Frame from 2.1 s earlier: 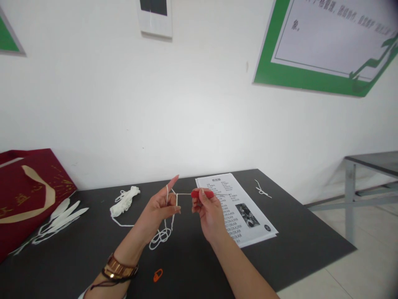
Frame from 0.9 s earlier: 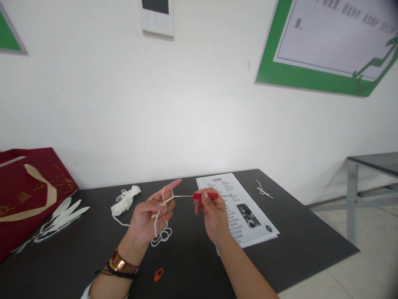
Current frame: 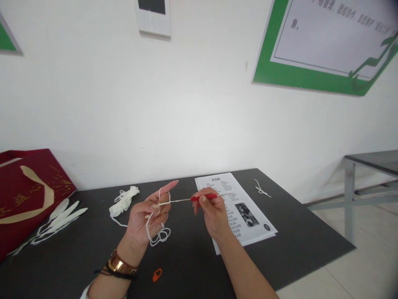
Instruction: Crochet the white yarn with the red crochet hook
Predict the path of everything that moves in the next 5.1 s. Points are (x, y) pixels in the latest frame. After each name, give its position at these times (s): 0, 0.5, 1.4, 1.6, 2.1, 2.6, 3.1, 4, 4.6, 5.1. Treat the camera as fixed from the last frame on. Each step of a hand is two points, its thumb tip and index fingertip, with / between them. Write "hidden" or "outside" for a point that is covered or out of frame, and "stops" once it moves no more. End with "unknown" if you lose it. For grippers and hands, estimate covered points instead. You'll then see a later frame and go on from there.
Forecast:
red crochet hook: (203, 197) (198, 195) (198, 195) (199, 195) (198, 195) (193, 207) (196, 201) (201, 196) (196, 196) (197, 196)
white yarn: (164, 203) (172, 200) (177, 200) (178, 199) (175, 199) (174, 199) (169, 200) (166, 202) (172, 199) (172, 198)
left hand: (159, 208)/(174, 183) (179, 208)/(180, 182) (184, 210)/(181, 179) (185, 209)/(185, 183) (182, 198)/(181, 184) (180, 199)/(177, 185) (172, 204)/(179, 183) (165, 205)/(177, 183) (179, 205)/(178, 179) (181, 202)/(174, 176)
right hand: (201, 195)/(196, 197) (200, 189)/(194, 192) (199, 189)/(193, 192) (200, 189)/(194, 192) (198, 190)/(193, 192) (186, 206)/(181, 199) (191, 200)/(187, 199) (201, 192)/(198, 195) (196, 192)/(191, 192) (196, 193)/(191, 194)

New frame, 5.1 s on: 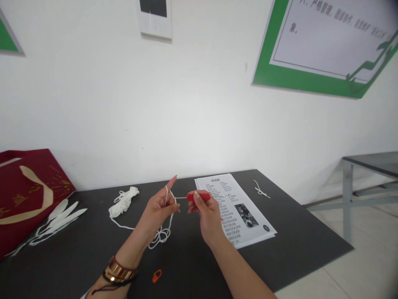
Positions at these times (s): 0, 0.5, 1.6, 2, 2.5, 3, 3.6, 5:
red crochet hook: (198, 197) (185, 216) (203, 198) (203, 198) (203, 197) (196, 198) (199, 195) (201, 199)
white yarn: (172, 199) (174, 198) (167, 202) (167, 204) (167, 205) (174, 201) (174, 199) (165, 201)
left hand: (181, 203)/(175, 177) (180, 203)/(174, 181) (166, 208)/(179, 184) (164, 209)/(178, 185) (164, 212)/(179, 186) (180, 208)/(181, 181) (181, 205)/(179, 179) (164, 206)/(176, 183)
right hand: (196, 193)/(191, 195) (184, 213)/(175, 204) (202, 194)/(197, 197) (201, 197)/(197, 199) (203, 192)/(199, 197) (195, 194)/(189, 196) (198, 191)/(193, 193) (198, 197)/(194, 197)

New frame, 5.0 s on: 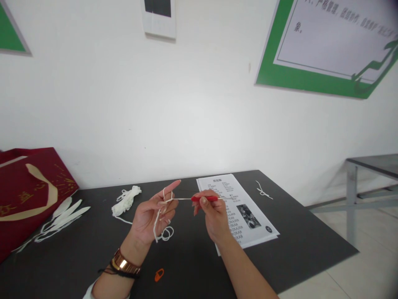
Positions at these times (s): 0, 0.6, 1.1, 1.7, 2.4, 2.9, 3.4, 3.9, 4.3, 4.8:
white yarn: (168, 200) (171, 201) (178, 201) (175, 198) (171, 202) (169, 201) (169, 204) (171, 200) (179, 200) (177, 200)
left hand: (166, 205)/(179, 182) (174, 204)/(180, 183) (186, 207)/(185, 181) (183, 205)/(175, 178) (172, 207)/(181, 183) (167, 207)/(179, 182) (165, 208)/(182, 184) (180, 206)/(178, 177) (186, 210)/(184, 180) (186, 210)/(176, 175)
right hand: (201, 197)/(197, 197) (202, 192)/(198, 195) (199, 192)/(194, 192) (193, 202)/(188, 199) (198, 197)/(194, 196) (204, 193)/(201, 196) (205, 195)/(201, 198) (198, 192)/(193, 195) stops

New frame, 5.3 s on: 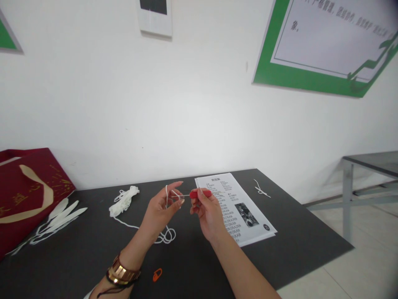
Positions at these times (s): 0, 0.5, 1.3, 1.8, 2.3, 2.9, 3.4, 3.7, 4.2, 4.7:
red crochet hook: (200, 194) (198, 196) (197, 200) (203, 196) (198, 197) (194, 198) (194, 197) (196, 197) (191, 205) (194, 200)
white yarn: (174, 197) (172, 199) (169, 200) (166, 202) (168, 203) (173, 202) (172, 201) (174, 200) (173, 198) (169, 200)
left hand: (183, 200)/(182, 183) (183, 201)/(171, 179) (174, 206)/(176, 178) (171, 206)/(179, 180) (173, 207)/(179, 181) (182, 207)/(176, 176) (181, 206)/(174, 176) (182, 207)/(175, 177) (181, 204)/(168, 178) (174, 208)/(180, 182)
right hand: (200, 190)/(195, 192) (195, 193)/(190, 195) (194, 198)/(190, 199) (203, 193)/(199, 196) (198, 191)/(193, 195) (195, 193)/(189, 196) (194, 192)/(188, 195) (195, 192)/(190, 194) (185, 204)/(180, 200) (191, 199)/(186, 199)

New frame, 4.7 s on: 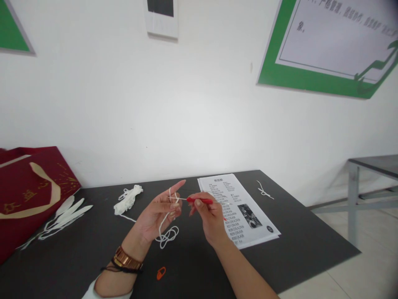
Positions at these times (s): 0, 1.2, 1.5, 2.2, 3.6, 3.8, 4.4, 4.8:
red crochet hook: (199, 200) (202, 196) (200, 196) (201, 195) (207, 195) (207, 194) (200, 195) (201, 195)
left hand: (179, 207)/(184, 182) (181, 205)/(182, 178) (187, 207)/(184, 179) (186, 206)/(180, 177) (170, 203)/(181, 181) (174, 203)/(181, 181) (187, 206)/(182, 177) (187, 208)/(181, 175)
right hand: (196, 199)/(191, 199) (203, 191)/(198, 194) (200, 192)/(195, 192) (200, 191)/(196, 192) (206, 191)/(202, 195) (207, 190)/(204, 193) (200, 190)/(195, 192) (201, 191)/(196, 193)

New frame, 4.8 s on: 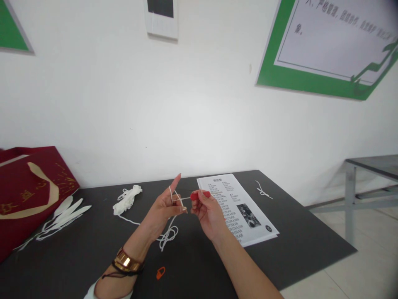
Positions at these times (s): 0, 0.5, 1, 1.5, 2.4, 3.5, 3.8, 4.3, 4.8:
left hand: (186, 207)/(180, 175) (187, 204)/(181, 177) (187, 204)/(177, 177) (176, 209)/(184, 184) (168, 208)/(182, 182) (187, 212)/(177, 175) (188, 204)/(180, 175) (190, 203)/(181, 177) (193, 204)/(181, 181)
right hand: (201, 190)/(195, 193) (201, 190)/(196, 191) (199, 192)/(194, 193) (193, 202)/(188, 198) (207, 191)/(203, 194) (200, 191)/(195, 194) (197, 193)/(195, 192) (195, 195)/(194, 193) (189, 201)/(188, 198)

